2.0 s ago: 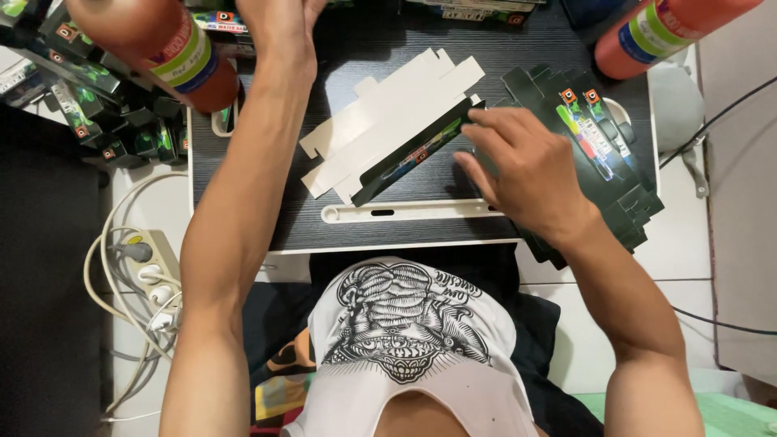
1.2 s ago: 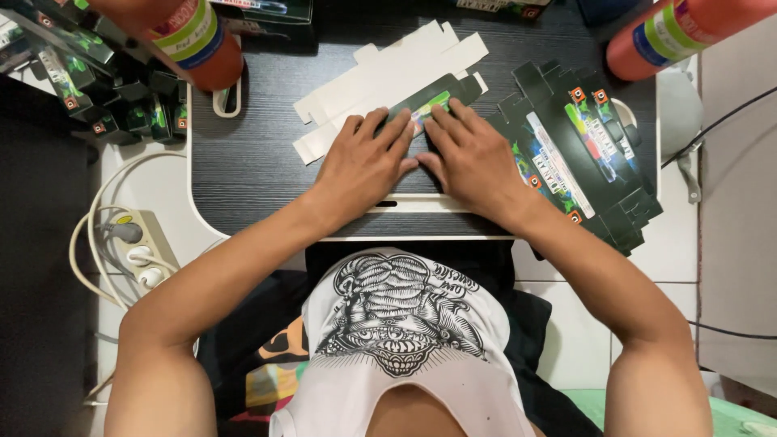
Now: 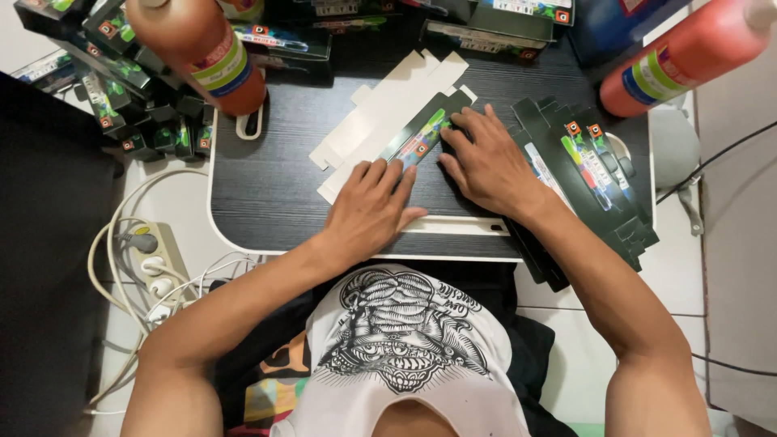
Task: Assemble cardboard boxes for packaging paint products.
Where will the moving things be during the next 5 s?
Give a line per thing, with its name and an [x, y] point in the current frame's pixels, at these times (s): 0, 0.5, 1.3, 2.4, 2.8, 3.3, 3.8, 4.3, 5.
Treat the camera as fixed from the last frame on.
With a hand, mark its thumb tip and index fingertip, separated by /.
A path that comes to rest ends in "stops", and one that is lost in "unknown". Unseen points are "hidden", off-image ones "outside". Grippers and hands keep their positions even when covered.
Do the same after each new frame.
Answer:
dark green printed box blank with white inside: [396, 131] [400, 129] [398, 132] [396, 136] [410, 135] [411, 146] [394, 148] [391, 149] [406, 156]
creased dark green box blank: hidden hidden [347, 5] [353, 32] stops
left hand: [427, 209]/[414, 170] [429, 143]/[402, 134] outside/[345, 29] [415, 186]/[396, 122] [414, 177]/[395, 167] [405, 154]/[393, 151] [398, 158]/[376, 137] [392, 162]/[385, 128] [419, 163]/[436, 149]
right hand: [439, 156]/[442, 131] [441, 150]/[447, 132] [437, 157]/[445, 128] [442, 146]/[445, 123] [446, 150]/[485, 55] [446, 139]/[472, 62] [422, 120]/[456, 63] [421, 125]/[454, 104] [438, 131]/[456, 101]

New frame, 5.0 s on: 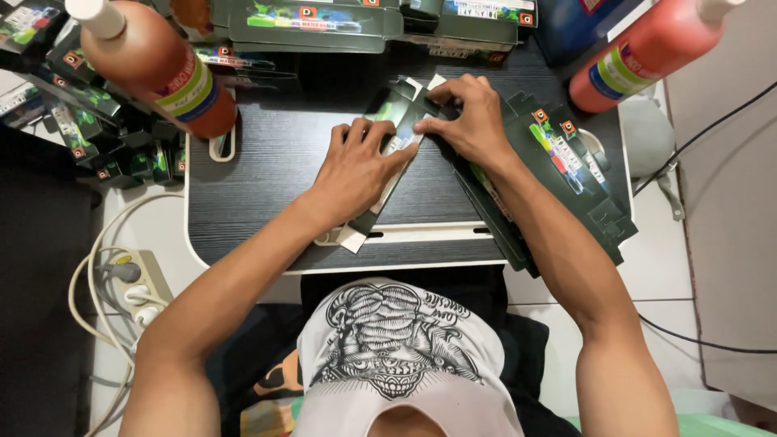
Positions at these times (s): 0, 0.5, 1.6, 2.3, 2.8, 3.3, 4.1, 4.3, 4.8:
left hand: [397, 162]/[412, 147] [407, 171]/[415, 148] [401, 209]/[412, 164] [388, 229]/[411, 156] [385, 230]/[396, 124] [382, 232]/[397, 128] [384, 233]/[399, 140] [386, 233]/[399, 140] [386, 235]/[397, 147]
right hand: [414, 129]/[430, 98] [413, 126]/[429, 103] [418, 126]/[433, 105] [420, 123]/[434, 102] [392, 164]/[430, 103] [406, 141]/[434, 104] [417, 120]/[437, 95] stops

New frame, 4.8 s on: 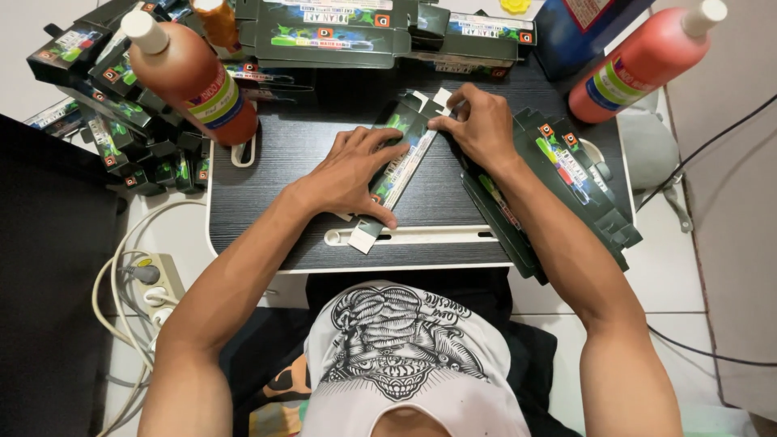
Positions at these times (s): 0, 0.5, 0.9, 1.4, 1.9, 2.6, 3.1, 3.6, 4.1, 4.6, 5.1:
dark green printed box blank with white inside: [395, 163] [396, 161] [392, 162] [391, 163] [394, 167] [411, 152] [455, 122] [404, 148] [401, 169] [395, 165] [388, 150]
left hand: [398, 234]/[409, 151] [401, 219]/[411, 148] [398, 176]/[378, 116] [409, 177]/[378, 112] [393, 153]/[384, 118] [389, 146]/[393, 124] [402, 160]/[350, 87] [380, 221]/[365, 175] [362, 230]/[360, 208] [395, 201]/[384, 199] [393, 184]/[389, 166]
right hand: [429, 126]/[451, 107] [432, 117]/[453, 108] [425, 139]/[447, 112] [423, 140]/[447, 111] [436, 135]/[445, 96] [461, 140]/[447, 81] [493, 106]/[479, 75] [393, 195]/[383, 199] [436, 183]/[434, 186] [425, 176]/[426, 179] [412, 161]/[418, 156]

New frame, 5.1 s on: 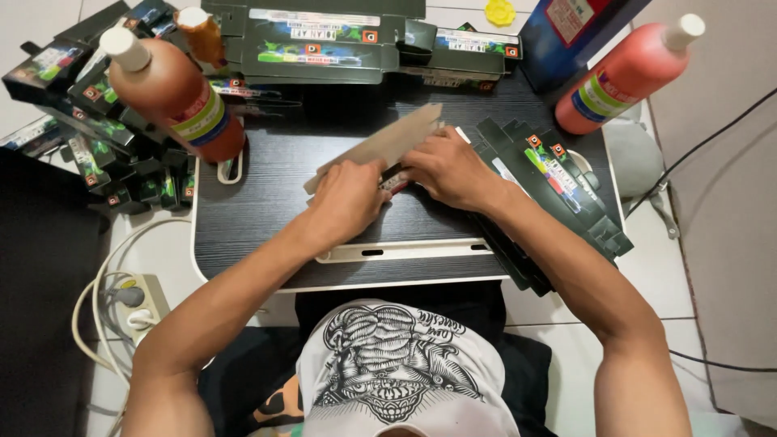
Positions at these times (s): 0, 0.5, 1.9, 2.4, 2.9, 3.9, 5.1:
left hand: [385, 196]/[381, 179] [390, 187]/[387, 154] [394, 200]/[394, 161] [391, 193]/[391, 162] [391, 195]/[390, 163] [388, 192]/[380, 169] [384, 191]/[386, 166]
right hand: [403, 174]/[409, 169] [389, 185]/[410, 134] [412, 159]/[421, 122] [416, 150]/[425, 129] [416, 154]/[426, 128] [409, 157]/[429, 125] [406, 165]/[424, 125]

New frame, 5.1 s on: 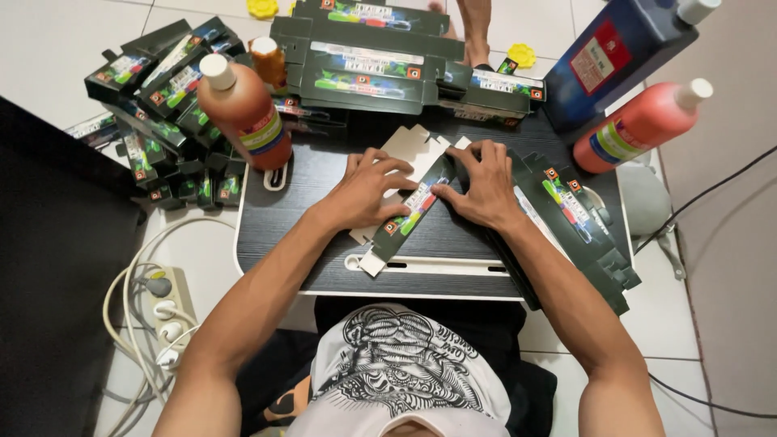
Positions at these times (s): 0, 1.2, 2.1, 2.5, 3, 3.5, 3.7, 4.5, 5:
left hand: [408, 214]/[411, 190] [404, 220]/[409, 182] [411, 210]/[411, 179] [410, 208]/[410, 179] [413, 213]/[401, 181] [414, 210]/[418, 172] [414, 209]/[416, 176] stops
right hand: [430, 190]/[450, 155] [416, 205]/[441, 153] [458, 193]/[466, 153] [475, 233]/[502, 181] [431, 220]/[454, 191] [413, 230]/[436, 205] [404, 237]/[433, 205] [406, 235]/[436, 207] [412, 224]/[439, 189]

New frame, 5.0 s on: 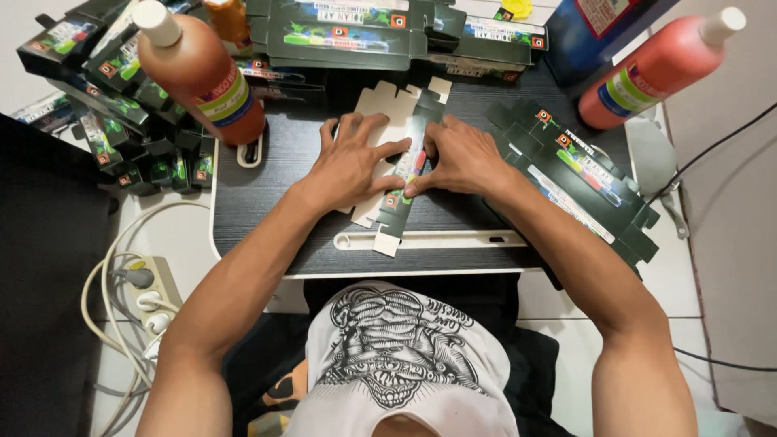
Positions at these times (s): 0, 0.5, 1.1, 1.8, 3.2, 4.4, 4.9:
left hand: [407, 184]/[404, 148] [407, 185]/[404, 147] [406, 186]/[404, 148] [405, 185]/[405, 147] [404, 187]/[402, 146] [429, 210]/[442, 154] [440, 228]/[443, 178]
right hand: [405, 197]/[434, 158] [408, 183]/[438, 149] [413, 167]/[447, 139] [418, 146]/[445, 123] [431, 115]/[461, 119] [441, 150]/[458, 120] [457, 157]/[461, 138]

